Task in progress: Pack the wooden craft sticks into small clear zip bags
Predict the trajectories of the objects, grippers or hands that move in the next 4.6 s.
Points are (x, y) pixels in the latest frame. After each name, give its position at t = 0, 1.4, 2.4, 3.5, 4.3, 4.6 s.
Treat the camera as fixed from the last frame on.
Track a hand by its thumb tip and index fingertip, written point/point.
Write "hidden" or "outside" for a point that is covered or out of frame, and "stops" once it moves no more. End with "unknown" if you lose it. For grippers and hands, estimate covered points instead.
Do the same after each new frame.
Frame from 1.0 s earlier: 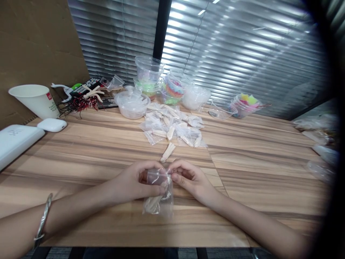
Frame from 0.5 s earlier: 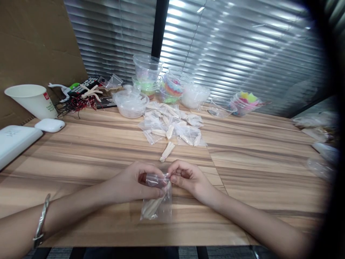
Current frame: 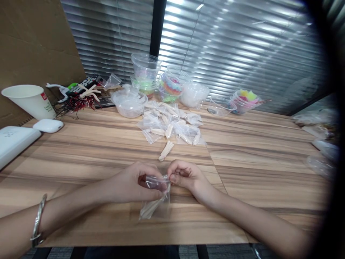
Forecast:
clear zip bag filled with wooden sticks: (155, 198) (158, 191) (158, 192) (160, 186) (162, 190) (161, 190)
left hand: (162, 194)/(168, 191) (166, 184)/(166, 186) (164, 178)/(163, 167) (162, 173)/(160, 165) (164, 175)/(162, 165) (165, 176)/(163, 165)
right hand: (168, 177)/(170, 177) (170, 174)/(174, 169) (172, 177)/(175, 173) (169, 172)/(177, 168) (167, 176)/(169, 170) (166, 176)/(169, 170)

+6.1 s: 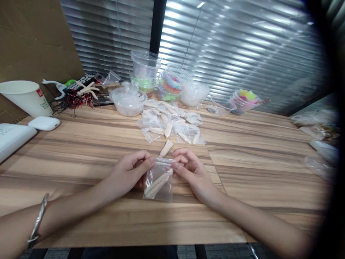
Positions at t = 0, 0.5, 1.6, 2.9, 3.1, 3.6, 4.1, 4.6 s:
clear zip bag filled with wooden sticks: (158, 180) (165, 165) (167, 166) (177, 169) (177, 171) (174, 176) (168, 176) (172, 182)
left hand: (157, 160)/(150, 172) (164, 176)/(159, 178) (163, 175)/(155, 182) (163, 182)/(155, 190) (163, 183)/(152, 195) (164, 180)/(150, 192) (163, 183)/(157, 192) (166, 189)/(157, 199)
right hand: (174, 165)/(173, 158) (182, 158)/(184, 153) (173, 169)/(170, 175) (185, 160)/(184, 172) (185, 162)/(183, 175) (182, 166)/(181, 180) (179, 172)/(183, 188) (168, 183)/(176, 196)

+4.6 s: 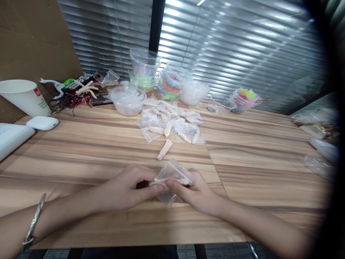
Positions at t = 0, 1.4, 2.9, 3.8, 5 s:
clear zip bag filled with wooden sticks: (171, 182) (157, 163) (159, 145) (160, 149) (160, 149)
left hand: (165, 189)/(156, 199) (146, 149)/(141, 163) (155, 165)/(150, 170) (156, 169)/(152, 176) (155, 167)/(145, 175)
right hand: (168, 183)/(176, 196) (167, 178)/(170, 187) (172, 166)/(166, 152) (173, 166)/(168, 172) (171, 169)/(165, 174)

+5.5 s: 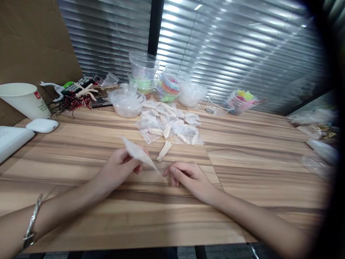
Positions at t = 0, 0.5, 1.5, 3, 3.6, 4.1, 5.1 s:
clear zip bag filled with wooden sticks: (140, 154) (157, 143) (153, 205) (163, 174) (159, 149) (159, 146) hidden
left hand: (146, 158)/(146, 160) (150, 158)/(143, 167) (147, 179)/(157, 180) (154, 174)/(158, 171) (152, 162)/(145, 177) (154, 162)/(150, 173) (132, 113)/(131, 108)
right hand: (171, 170)/(164, 178) (173, 164)/(165, 158) (175, 195)/(167, 194) (177, 176)/(167, 174) (171, 164)/(170, 172) (173, 159)/(171, 166) (171, 168)/(161, 162)

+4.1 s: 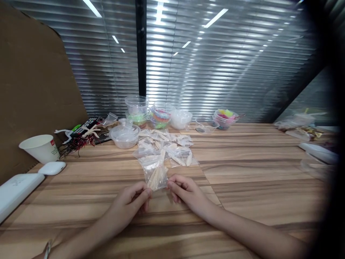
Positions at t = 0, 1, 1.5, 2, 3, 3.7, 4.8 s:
bundle of wooden craft sticks: hidden hidden hidden hidden (175, 190) (161, 195) (160, 202)
small clear zip bag: hidden hidden (126, 123) (122, 124) (155, 193) (157, 200) (159, 205)
left hand: (152, 189)/(149, 203) (130, 146)/(129, 141) (130, 131)/(125, 123) (130, 130)/(124, 118) (158, 202)/(164, 180) (164, 214)/(162, 180) (163, 212)/(166, 198)
right hand: (168, 184)/(168, 192) (168, 194)/(159, 189) (167, 199)/(164, 197) (171, 194)/(169, 194) (184, 176)/(177, 184) (173, 199)/(175, 198) (170, 203)/(173, 203)

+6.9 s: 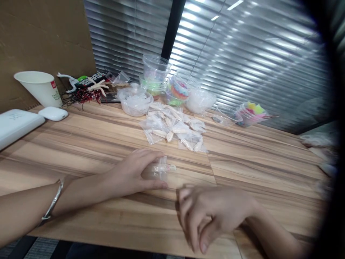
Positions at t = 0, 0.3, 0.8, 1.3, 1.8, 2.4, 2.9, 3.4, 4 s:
bundle of wooden craft sticks: (163, 168) (163, 169) (162, 175) (160, 182) (158, 184) (161, 188) (188, 171) (178, 173) (169, 174)
small clear zip bag: (156, 169) (156, 169) (157, 176) (159, 178) (157, 179) (160, 184) (158, 178) (155, 168) (157, 174)
left hand: (165, 186)/(164, 158) (166, 187)/(164, 159) (166, 195)/(169, 165) (165, 198)/(167, 170) (165, 198)/(166, 171) (166, 206)/(170, 176) (164, 196)/(171, 165) (166, 184)/(163, 161) (166, 190)/(167, 166)
right hand: (204, 253)/(198, 246) (197, 250)/(192, 249) (177, 183)/(173, 187) (173, 188)/(172, 189) (169, 191)/(161, 186) (172, 195)/(165, 196) (188, 159)/(182, 161) (178, 175)/(175, 173) (178, 181)/(176, 170)

